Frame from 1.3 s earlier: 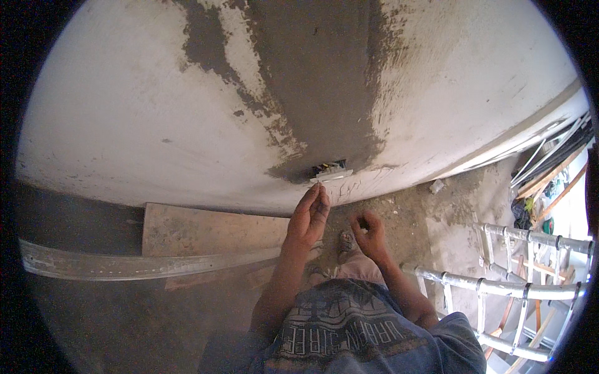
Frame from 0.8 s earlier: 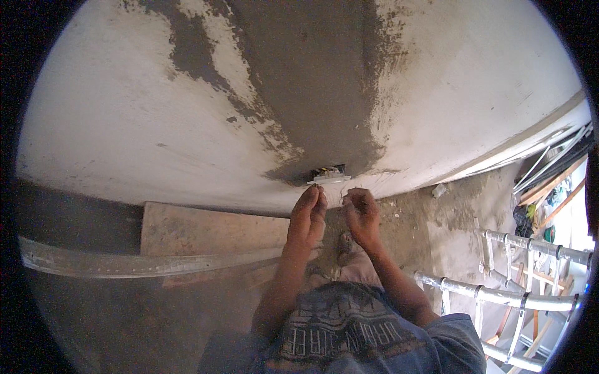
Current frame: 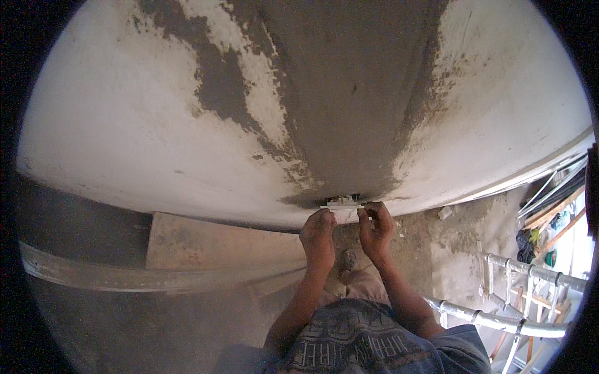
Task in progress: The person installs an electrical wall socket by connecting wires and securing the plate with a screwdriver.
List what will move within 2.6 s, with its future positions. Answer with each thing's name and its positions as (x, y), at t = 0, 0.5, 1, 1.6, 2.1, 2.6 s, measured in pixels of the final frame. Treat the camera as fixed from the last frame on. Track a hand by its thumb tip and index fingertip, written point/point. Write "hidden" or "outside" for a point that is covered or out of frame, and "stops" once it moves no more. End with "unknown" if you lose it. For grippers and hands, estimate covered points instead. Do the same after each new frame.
white wall socket plate: (343, 205) (343, 204) (341, 205) (341, 207) (352, 213) (352, 213)
left hand: (326, 216)/(327, 211) (327, 216)/(327, 212) (324, 214)/(327, 215) (326, 212)/(322, 212) (327, 210)/(331, 209) (329, 283)/(330, 274)
right hand: (363, 210)/(366, 208) (363, 211)/(365, 209) (364, 213)/(365, 211) (356, 212)/(357, 215) (370, 223)/(372, 224) (377, 263)/(371, 253)

